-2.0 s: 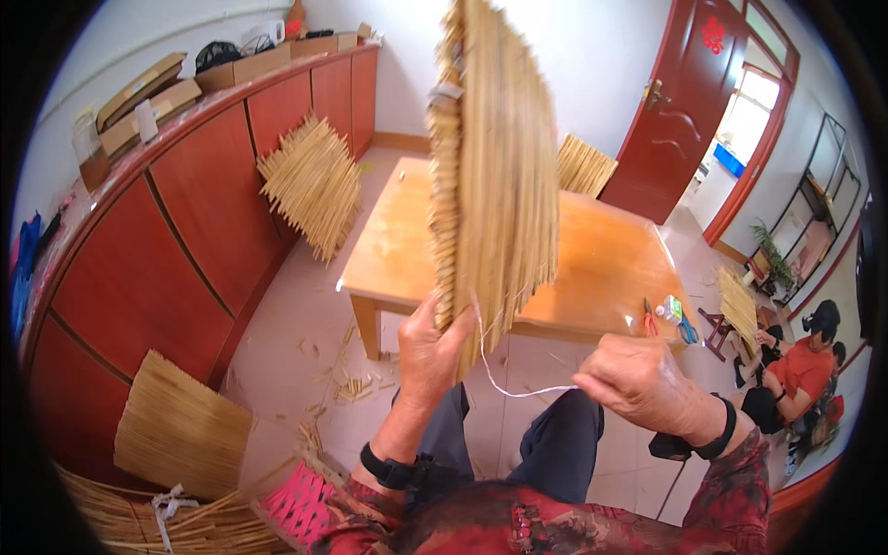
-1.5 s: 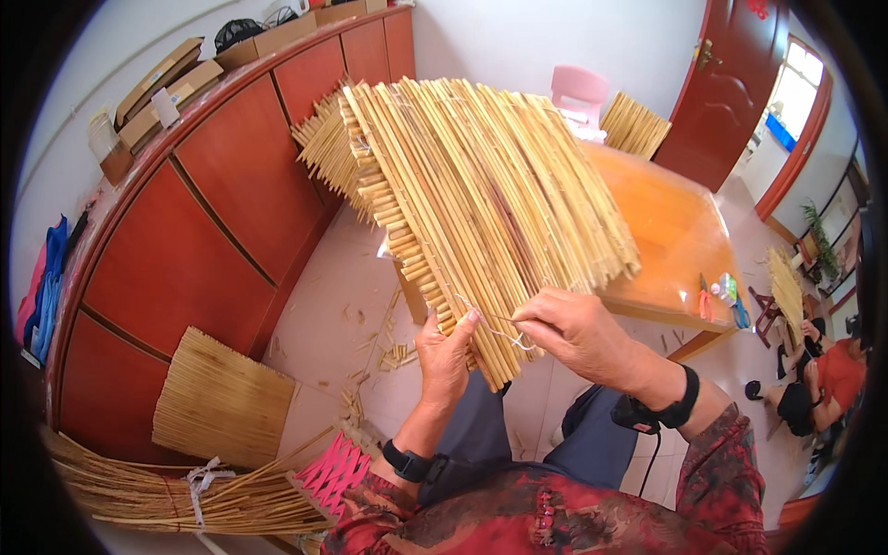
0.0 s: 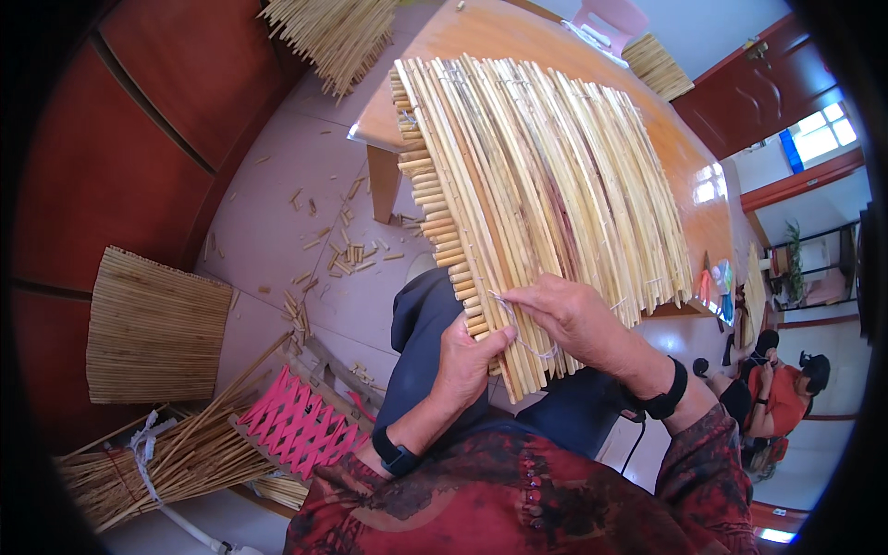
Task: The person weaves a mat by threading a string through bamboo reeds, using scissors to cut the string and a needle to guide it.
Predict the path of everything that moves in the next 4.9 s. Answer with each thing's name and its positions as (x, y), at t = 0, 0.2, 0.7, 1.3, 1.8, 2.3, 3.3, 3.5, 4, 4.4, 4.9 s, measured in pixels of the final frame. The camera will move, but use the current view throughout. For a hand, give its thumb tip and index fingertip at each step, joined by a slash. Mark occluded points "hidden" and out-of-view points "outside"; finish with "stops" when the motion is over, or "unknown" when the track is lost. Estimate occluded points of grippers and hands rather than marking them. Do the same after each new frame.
woven reed mat: (534, 201) (538, 194) (545, 179) (580, 163) (585, 160) (591, 159) (828, 382) (820, 409) (795, 334) (778, 320) (776, 326)
metal needle: (497, 296) (502, 295) (515, 300) (541, 313) (546, 315) (553, 319) hidden hidden hidden hidden hidden
white string: (538, 352) (540, 352) (548, 357) (568, 367) (573, 368) (579, 370) (746, 423) (745, 460) (702, 377) stops
left hand: (511, 331)/(501, 302) (515, 328)/(507, 306) (526, 332)/(518, 311) (544, 348)/(536, 320) (546, 349)/(539, 321) (549, 351)/(542, 324) (688, 464)/(738, 445) (692, 497)/(746, 478) (656, 430)/(704, 396) (664, 420)/(700, 384) (666, 414)/(705, 379)
right hand: (527, 314)/(512, 297) (534, 314)/(516, 296) (551, 317)/(534, 303) (578, 341)/(558, 316) (590, 342)/(561, 318) (597, 344)/(572, 322) (712, 484)/(714, 468) (712, 482)/(719, 463) (666, 434)/(692, 407) (662, 440)/(675, 412) (671, 432)/(686, 396)

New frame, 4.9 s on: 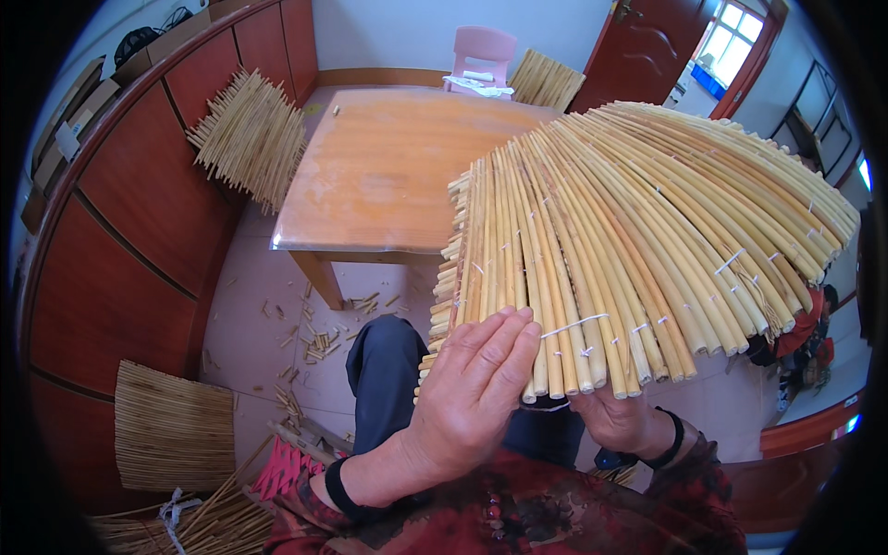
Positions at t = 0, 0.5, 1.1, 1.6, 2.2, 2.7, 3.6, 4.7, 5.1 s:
left hand: (518, 372)/(529, 325) (512, 367)/(538, 333) (508, 372)/(531, 333) (511, 375)/(531, 336) (518, 372)/(535, 333) (518, 372)/(537, 332) (516, 369)/(535, 333) (514, 370)/(534, 334) (501, 361)/(523, 329)
right hand: (565, 392)/(556, 352) (577, 393)/(567, 368) (573, 389)/(565, 359) (570, 393)/(564, 364) (578, 387)/(572, 352) (586, 379)/(572, 358) (578, 377)/(564, 341) (570, 378)/(562, 357) (555, 370)/(552, 364)

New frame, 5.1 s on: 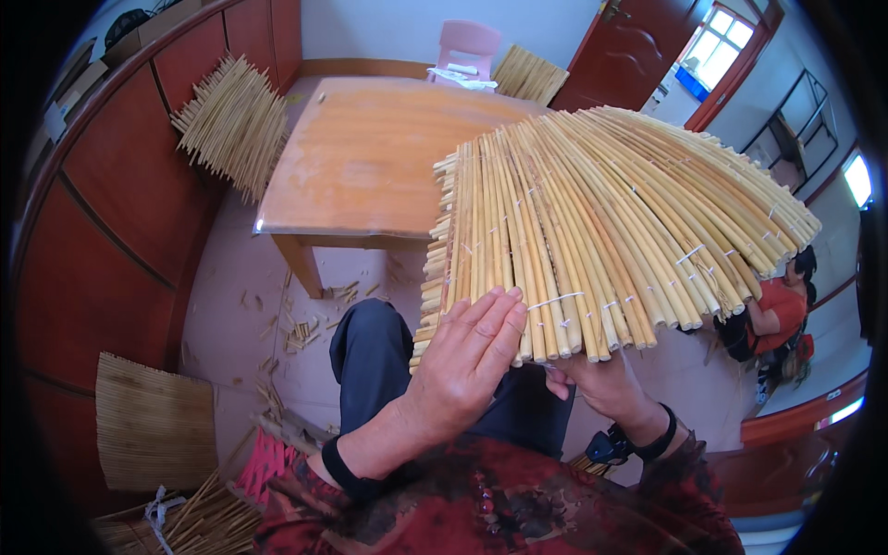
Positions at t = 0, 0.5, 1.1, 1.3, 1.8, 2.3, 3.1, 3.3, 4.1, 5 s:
woven reed mat: (597, 226) (579, 214) (477, 227) (471, 231) (481, 232) (459, 235) stops
orange-handled pliers: hidden hidden (627, 226) (627, 226) (627, 226) (609, 228) (501, 367) (474, 372) (457, 362) (458, 353)
white string: (555, 300) (534, 285) hidden hidden hidden hidden hidden hidden hidden hidden
left hand: (492, 340)/(515, 306) (490, 326)/(512, 294) (423, 339)/(440, 313) (408, 342)/(422, 318) (379, 365)/(390, 343) (378, 398)/(388, 381) (495, 399)/(507, 391) (488, 392)/(499, 395) (478, 383)/(489, 389) (438, 358)/(453, 360)
right hand: (546, 349)/(542, 344) (540, 318)/(530, 324) (456, 345)/(451, 331) (459, 395)/(453, 383) (625, 254)/(624, 251) (614, 236)/(618, 239) (524, 382)/(522, 372) (500, 381)/(501, 370) (492, 372)/(494, 362) (488, 382)/(490, 357)

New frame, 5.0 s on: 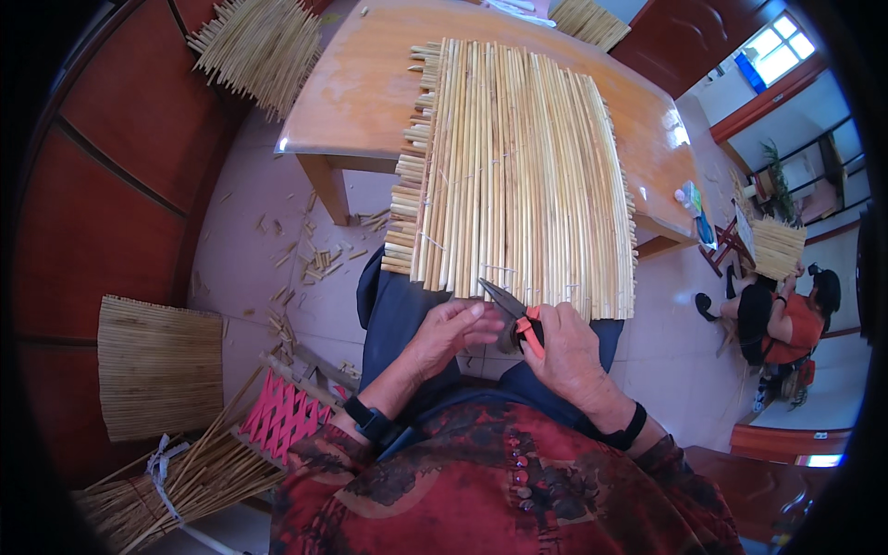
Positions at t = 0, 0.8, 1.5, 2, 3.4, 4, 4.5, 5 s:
orange-handled pliers: (519, 315) (519, 318) (612, 249) (656, 196) stops
metal needle: hidden hidden (559, 211) (532, 216) (593, 225) (473, 246) (508, 264) (490, 285)
white string: hidden hidden (515, 271) (513, 270) (549, 268) (494, 276) (513, 284) (502, 299)
left hand: (480, 309)/(494, 312) (486, 292)/(493, 291) (475, 288)/(481, 277) (463, 296)/(460, 278) (488, 291)/(483, 265) (489, 289)/(484, 261) (478, 304)/(484, 286) (474, 303)/(482, 293)
right hand: (530, 344)/(538, 316) (541, 339)/(549, 311) (600, 280)/(610, 246) (646, 212)/(653, 206) (600, 212)/(592, 214) (508, 237)/(507, 249) (517, 271)/(516, 265) (508, 292)/(496, 284)

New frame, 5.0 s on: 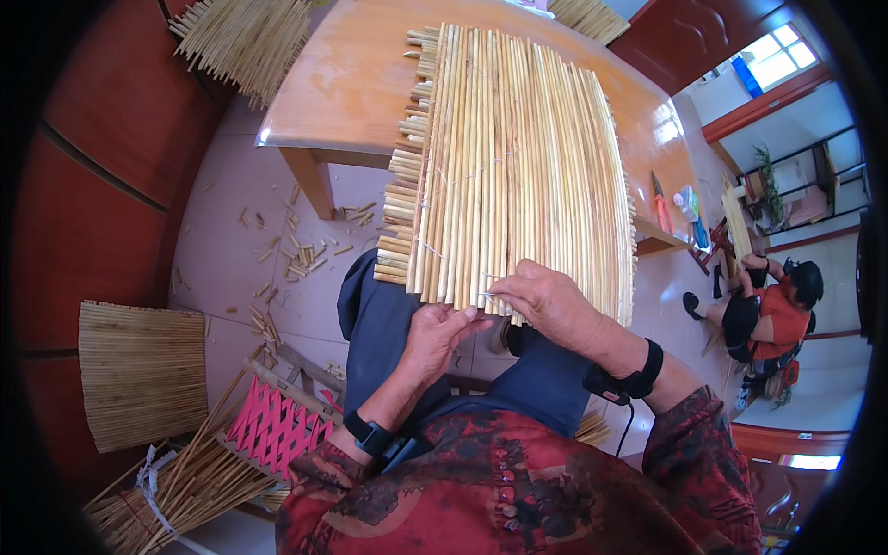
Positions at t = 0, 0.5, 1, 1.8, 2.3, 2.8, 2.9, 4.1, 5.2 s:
woven reed mat: (509, 166) (508, 166) (507, 166) (504, 164) (507, 158) (517, 164) (524, 161) (600, 235) (648, 233)
white string: (499, 307) (497, 307) (497, 306) hidden hidden (511, 288) (511, 288) hidden hidden
right hand: (508, 302)/(495, 292) (509, 301)/(495, 294) (506, 300)/(493, 292) (510, 298)/(498, 294) (486, 307)/(489, 298) (554, 251)/(548, 234) (563, 244)/(555, 222) (590, 347)/(590, 313) (593, 363)/(610, 327)

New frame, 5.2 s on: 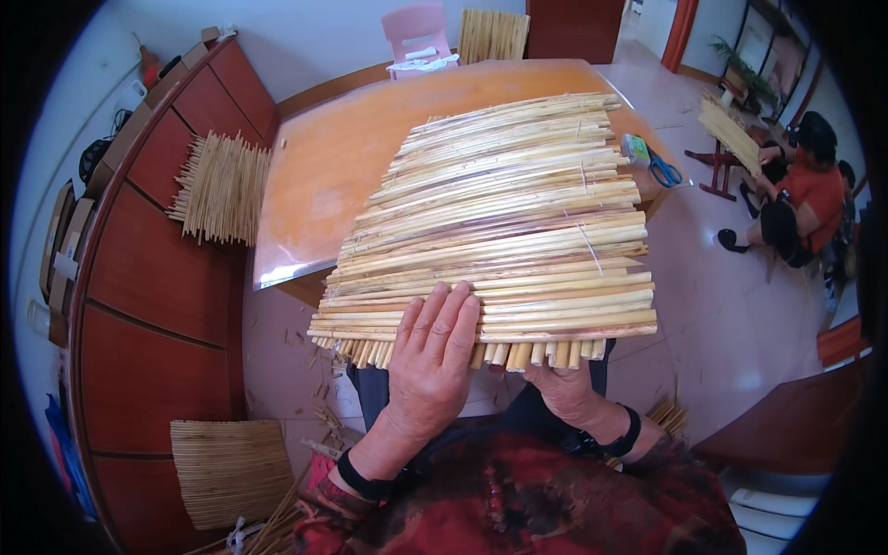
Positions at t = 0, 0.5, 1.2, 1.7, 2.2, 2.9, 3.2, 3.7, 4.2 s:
woven reed mat: (502, 233) (501, 226) (506, 216) (510, 205) (504, 216) (504, 218) (502, 216) stops
right hand: (516, 370)/(519, 331) (520, 353)/(519, 326) (518, 339)/(512, 327) (500, 338)/(497, 322) (520, 359)/(512, 353) (527, 361)/(515, 358) (525, 358)/(515, 359) (523, 354)/(512, 347) (523, 344)/(515, 334)

